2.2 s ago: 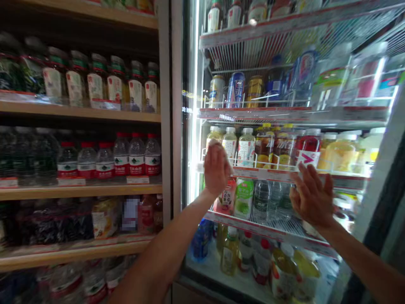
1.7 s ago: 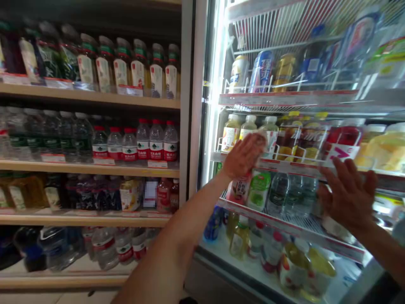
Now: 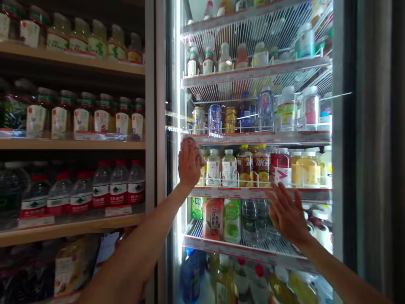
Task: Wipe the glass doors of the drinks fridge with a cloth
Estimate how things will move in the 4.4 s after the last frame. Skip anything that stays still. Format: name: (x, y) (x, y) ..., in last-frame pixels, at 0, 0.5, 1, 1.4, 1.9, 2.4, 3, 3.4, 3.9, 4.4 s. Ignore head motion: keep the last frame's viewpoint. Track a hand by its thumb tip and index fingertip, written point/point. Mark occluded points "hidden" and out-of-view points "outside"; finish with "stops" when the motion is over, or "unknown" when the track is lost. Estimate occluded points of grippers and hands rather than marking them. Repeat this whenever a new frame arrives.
beige cleaning cloth: (192, 148) (222, 151) (186, 127) (205, 134) (255, 173) (202, 158) (216, 201) (207, 205) (188, 197) (222, 193)
left hand: (198, 158)/(194, 143) (220, 157)/(223, 144) (202, 137)/(198, 122) (217, 148)/(216, 133) (241, 178)/(252, 169) (211, 177)/(215, 164) (213, 210)/(219, 201) (204, 215)/(210, 205) (192, 210)/(191, 197) (230, 214)/(219, 189)

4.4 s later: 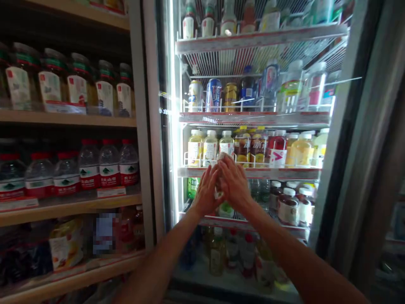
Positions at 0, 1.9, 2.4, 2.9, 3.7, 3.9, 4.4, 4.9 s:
beige cleaning cloth: (221, 173) hidden hidden (253, 151) (316, 189) (322, 193) (294, 181) (251, 195)
left hand: (228, 193)/(218, 169) (217, 192)/(205, 174) (216, 191)/(205, 173) (215, 192)/(205, 173) (212, 199)/(206, 182) (218, 204)/(208, 185) (219, 218)/(212, 200) (209, 227)/(208, 209)

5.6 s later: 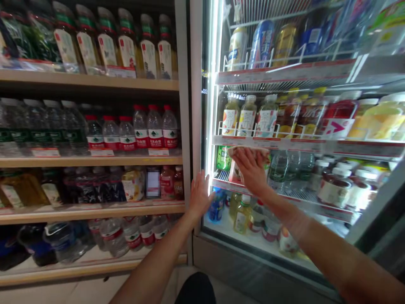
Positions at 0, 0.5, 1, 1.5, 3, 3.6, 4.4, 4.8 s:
beige cleaning cloth: (248, 155) (226, 181) (234, 160) (271, 158) outside (358, 154) outside outside
left hand: (211, 192)/(208, 176) (207, 188)/(204, 173) (209, 183)/(205, 168) (234, 185)/(233, 168) (266, 186)/(268, 168) (269, 164)/(269, 143) (268, 165)/(268, 146) (267, 155)/(265, 134)
right hand: (241, 176)/(232, 164) (224, 184)/(212, 178) (233, 178)/(222, 168) (266, 175)/(255, 163) (362, 184)/(397, 169) (329, 166)/(337, 147) (354, 147)/(383, 125) (380, 129)/outside

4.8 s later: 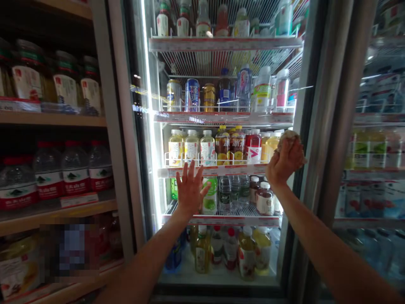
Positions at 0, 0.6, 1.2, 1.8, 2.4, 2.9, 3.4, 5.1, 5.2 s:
beige cleaning cloth: (291, 146) (256, 152) (246, 142) (266, 125) (232, 150) (203, 146) (199, 141) (187, 92) (210, 105)
left hand: (209, 184)/(203, 166) (210, 178)/(204, 160) (209, 178)/(204, 160) (208, 179)/(204, 160) (208, 177)/(206, 160) (212, 150)/(213, 139) (211, 148)/(210, 145) (192, 101)/(192, 84) (202, 110)/(207, 96)
right hand: (270, 158)/(279, 144) (246, 161)/(240, 148) (243, 153)/(239, 138) (248, 143)/(250, 126) (226, 165)/(216, 152) (244, 150)/(247, 131) (252, 147)/(253, 133) (257, 136)/(256, 125) (257, 136)/(256, 125)

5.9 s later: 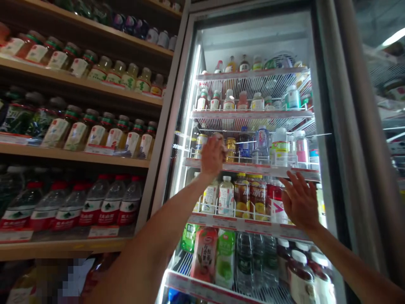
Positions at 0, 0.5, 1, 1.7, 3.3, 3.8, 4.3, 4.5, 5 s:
beige cleaning cloth: (218, 144) (237, 151) (219, 151) (205, 170) (219, 241) (214, 202) (335, 175) (295, 156) (269, 146)
left hand: (217, 152)/(220, 140) (228, 155)/(235, 146) (223, 158)/(227, 147) (205, 177)/(210, 167) (207, 235)/(217, 225) (218, 219)/(202, 193) (195, 220)/(190, 201) stops
right hand: (282, 191)/(278, 179) (283, 191)/(278, 180) (282, 192)/(278, 179) (282, 192)/(279, 180) (285, 192)/(283, 175) (215, 207)/(215, 189) (318, 169)/(320, 153) (279, 163)/(285, 148) (261, 155)/(264, 141)

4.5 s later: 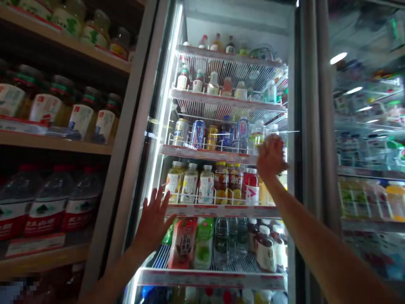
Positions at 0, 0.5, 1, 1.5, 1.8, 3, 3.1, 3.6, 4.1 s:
beige cleaning cloth: (273, 147) (252, 136) (188, 140) (178, 203) (177, 198) (233, 240) (255, 206) (293, 235) (275, 270)
left hand: (173, 213)/(169, 193) (175, 213)/(170, 192) (179, 216)/(174, 194) (154, 243)/(157, 222) (142, 254)/(147, 231) (201, 249)/(201, 225) (202, 249)/(201, 225) (223, 273)/(223, 247) (224, 278)/(224, 251)
right hand: (260, 153)/(265, 139) (244, 145)/(247, 132) (179, 157)/(178, 149) (177, 203)/(166, 194) (176, 212)/(165, 200) (239, 236)/(226, 224) (252, 226)/(244, 212) (287, 258)/(285, 243) (272, 282)/(266, 265)

